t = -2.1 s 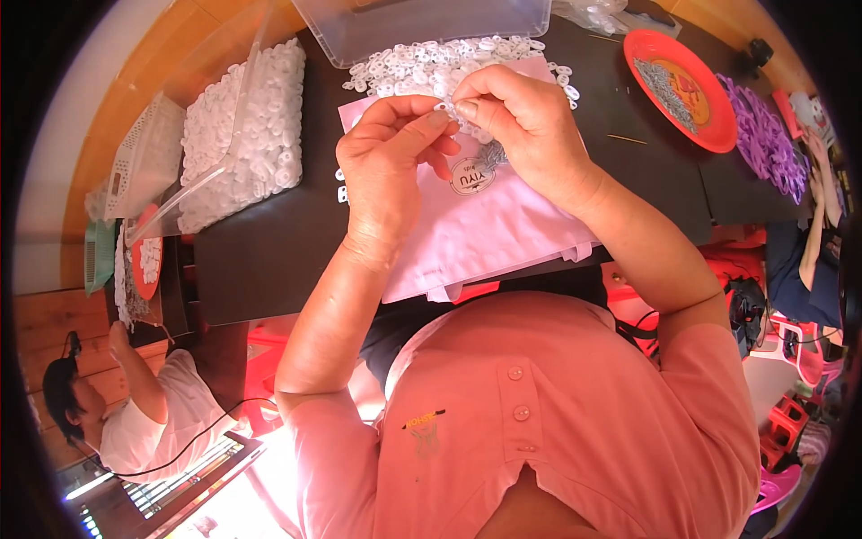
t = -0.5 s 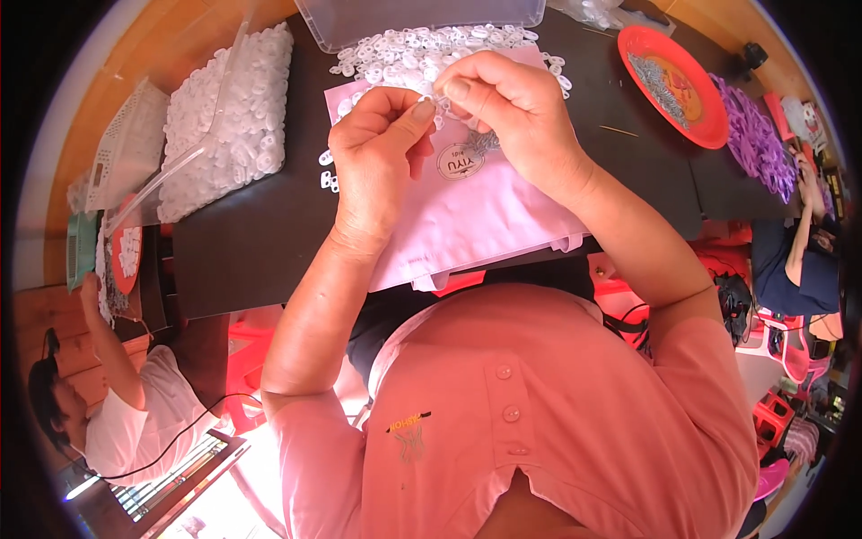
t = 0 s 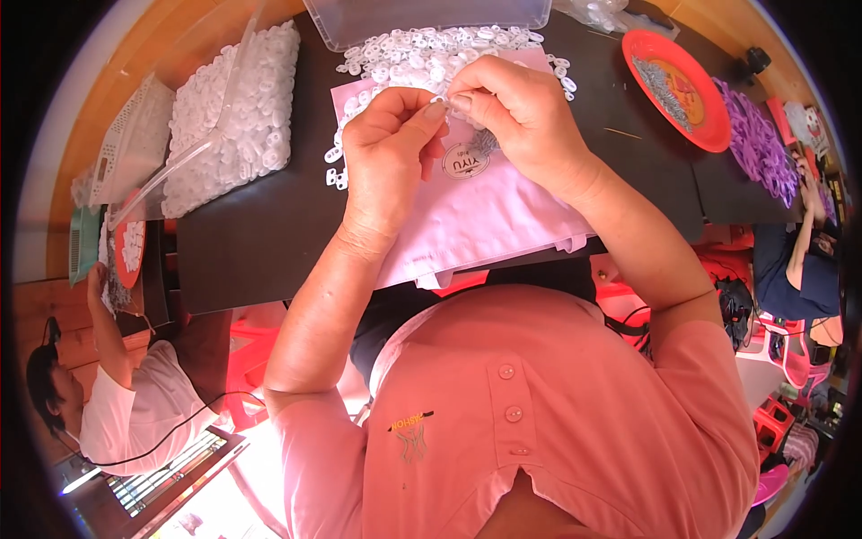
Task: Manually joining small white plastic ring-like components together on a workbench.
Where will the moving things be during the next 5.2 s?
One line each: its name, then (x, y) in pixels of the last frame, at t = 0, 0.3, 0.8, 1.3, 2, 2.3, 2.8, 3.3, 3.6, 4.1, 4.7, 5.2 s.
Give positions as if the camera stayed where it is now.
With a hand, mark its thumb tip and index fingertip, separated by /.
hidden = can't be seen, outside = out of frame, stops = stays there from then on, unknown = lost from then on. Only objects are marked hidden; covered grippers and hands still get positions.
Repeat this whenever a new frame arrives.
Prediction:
small white plastic insert: (439, 101) (450, 104) hidden hidden hidden hidden (391, 86) (401, 88) (408, 92) (427, 93) (434, 104) (431, 108)
white oval plastic shell: (333, 155) (333, 155) (333, 155) (335, 151) (331, 80) (389, 105) (373, 176) (437, 63) (433, 73) (431, 78) (440, 103) (437, 108)
left hand: (435, 107)/(438, 112) (452, 112)/(452, 116) (487, 153)/(491, 143) (489, 154)/(496, 143) (475, 133)/(474, 132) (401, 94)/(418, 95) (373, 86)/(385, 89) (398, 91)/(403, 94) (406, 94)/(409, 99) (425, 99)/(420, 87) (449, 119)/(432, 87) (452, 125)/(431, 93)
right hand: (463, 101)/(459, 96) (467, 94)/(464, 93) (349, 135)/(341, 132) (355, 141)/(339, 148) (354, 77)/(330, 79) (402, 108)/(391, 97) (390, 173)/(393, 164) (444, 64)/(441, 65) (440, 76)/(437, 74) (442, 76)/(432, 76) (444, 88)/(444, 105) (444, 93)/(450, 124)

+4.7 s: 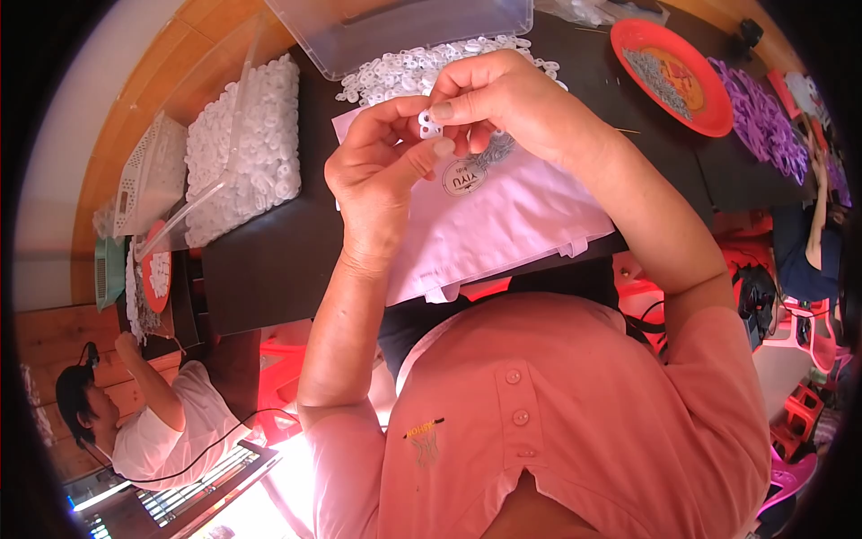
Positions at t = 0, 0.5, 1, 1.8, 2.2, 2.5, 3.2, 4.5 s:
small white plastic insert: (427, 125) (423, 130) (437, 163) (439, 172) (431, 169) (438, 151) hidden hidden
white oval plastic shell: (431, 124) (427, 130) (440, 162) (443, 171) (434, 168) (441, 151) hidden hidden
left hand: (443, 138)/(424, 109) (445, 144)/(422, 116) (463, 178)/(436, 149) (470, 193)/(437, 158) (463, 191)/(432, 161) (465, 171)/(433, 143) (287, 127)/(272, 113) (426, 170)/(423, 160)
right hand: (434, 109)/(438, 124) (433, 115)/(444, 143) (443, 149)/(463, 172) (445, 156)/(461, 181) (444, 158)/(453, 180) (449, 134)/(456, 159) (475, 73)/(475, 96) (464, 88)/(474, 110)

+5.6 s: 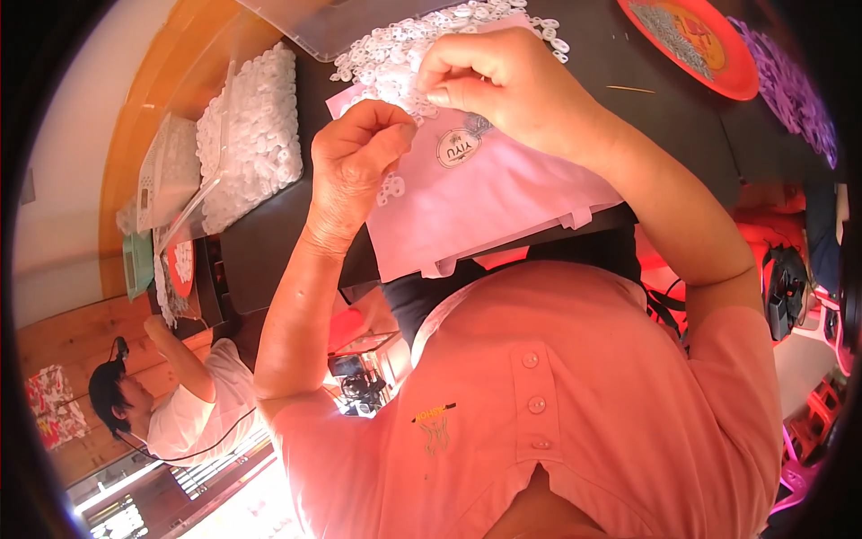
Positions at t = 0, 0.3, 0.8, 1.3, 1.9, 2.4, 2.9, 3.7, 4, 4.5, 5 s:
small white plastic insert: hidden hidden hidden hidden hidden (401, 139) (419, 87) (422, 88) (420, 87) (418, 98) (423, 87)
left hand: (408, 130)/(409, 131) (395, 119)/(406, 126) (354, 172)/(353, 168) (370, 160)/(368, 152) (385, 169)/(382, 161) (393, 146)/(391, 142) (413, 92)/(414, 86) (412, 95)/(414, 89) (411, 95)/(411, 88) (416, 101)/(411, 98) (414, 92)/(420, 88)
right hand: (440, 94)/(427, 85) (427, 117)/(412, 109) (429, 112)/(425, 111) (429, 129)/(435, 127) (431, 131)/(431, 130) (428, 126)/(429, 124) (436, 88)/(437, 90) (438, 78)/(434, 78) (439, 81)/(432, 79) (441, 92)/(434, 92) (438, 80)/(438, 81)

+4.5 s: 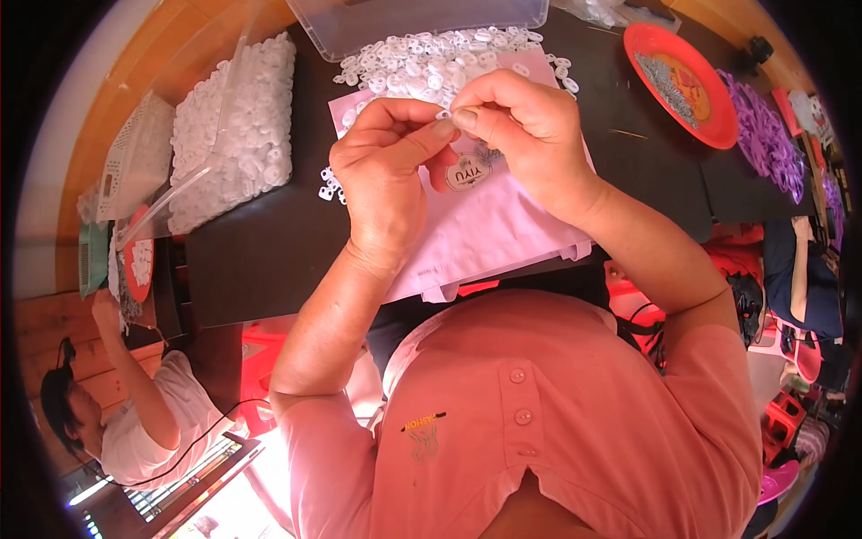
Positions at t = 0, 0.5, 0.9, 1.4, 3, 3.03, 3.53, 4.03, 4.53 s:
small white plastic insert: (443, 116) (449, 105) (446, 115) (406, 95) (340, 85) (344, 84) (332, 84) (383, 86) (404, 95)
left hand: (441, 119)/(435, 114) (441, 109)/(444, 106) (446, 118)/(445, 124) (400, 96)/(406, 106) (345, 92)/(352, 92) (348, 92)/(355, 92) (332, 97)/(353, 90) (373, 93)/(382, 93) (400, 101)/(407, 102)
right hand: (469, 114)/(462, 112) (468, 101)/(468, 103) (464, 114)/(464, 111) (479, 88)/(473, 81) (417, 110)/(410, 117) (419, 106)/(411, 114) (373, 160)/(372, 153) (429, 66)/(421, 64) (435, 74)/(425, 72)

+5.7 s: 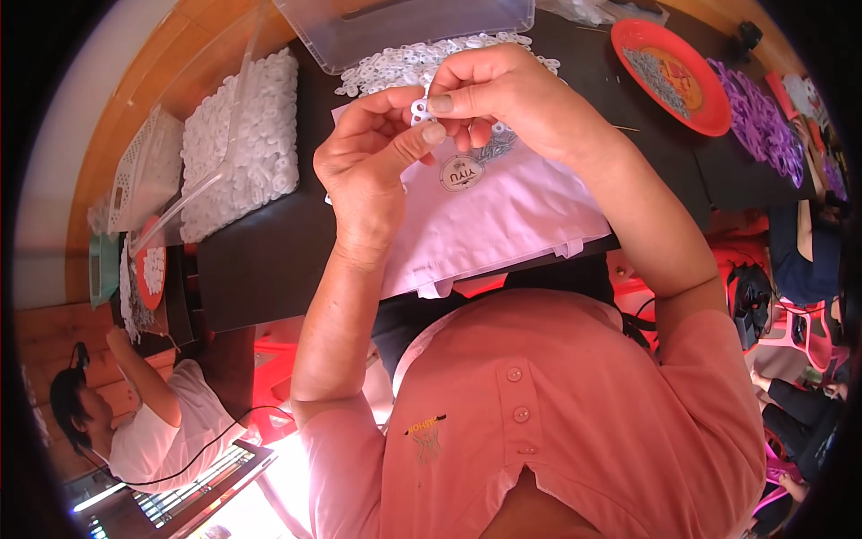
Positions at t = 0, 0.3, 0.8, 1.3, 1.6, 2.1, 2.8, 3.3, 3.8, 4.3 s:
small white plastic insert: (420, 110) (423, 119) (415, 146) (195, 89) hidden hidden hidden hidden hidden hidden
white oval plastic shell: (427, 105) (427, 119) (418, 145) (195, 89) hidden hidden hidden hidden hidden hidden
left hand: (432, 124)/(417, 96) (442, 136)/(420, 103) (441, 154)/(412, 130) (207, 86)/(195, 75) (416, 167)/(425, 150) (440, 160)/(439, 157) (351, 98)/(344, 82) (306, 76)/(295, 54) (308, 102)/(306, 73) (317, 97)/(317, 81)
right hand: (433, 101)/(439, 118) (430, 110)/(443, 130) (429, 138)/(442, 160) (446, 94)/(452, 112) (476, 136)/(484, 140) (484, 136)/(484, 135) (507, 122)/(507, 120) (565, 151)/(569, 143) (571, 164)/(571, 156) (560, 150)/(561, 143)

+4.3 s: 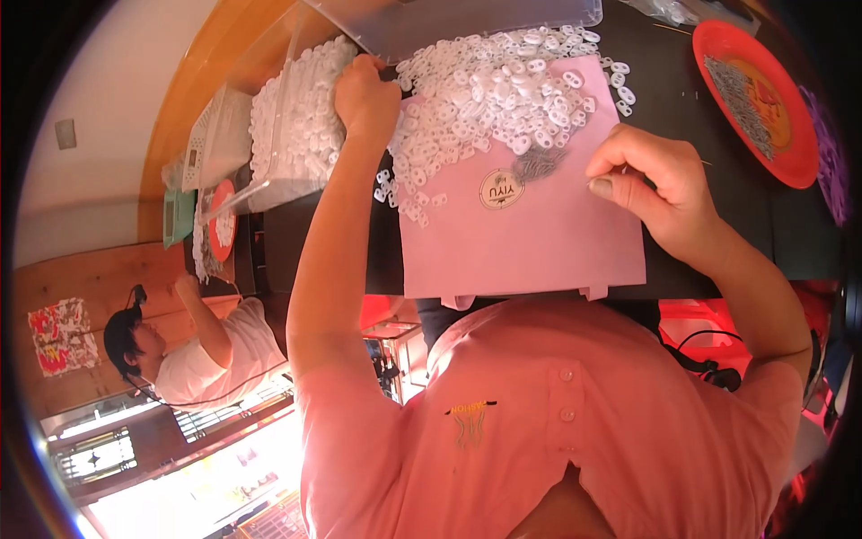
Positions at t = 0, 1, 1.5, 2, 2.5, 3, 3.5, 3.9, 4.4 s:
small white plastic insert: hidden (376, 188) (390, 188) (440, 172) (475, 132) (472, 121) (475, 121) (463, 121) (465, 125)
left hand: (378, 83)/(378, 66) (364, 194)/(355, 191) (388, 196)/(378, 192) (438, 181)/(427, 180) (475, 144)/(459, 142) (467, 127)/(471, 129) (464, 128)/(474, 127) (456, 129)/(462, 133) (460, 131)/(464, 137)
right hand: (606, 182)/(606, 176) (507, 181)/(508, 180) (469, 194)/(471, 192) (462, 167)/(464, 164) (485, 128)/(486, 125) (485, 113)/(483, 111) (485, 121)/(482, 115) stops

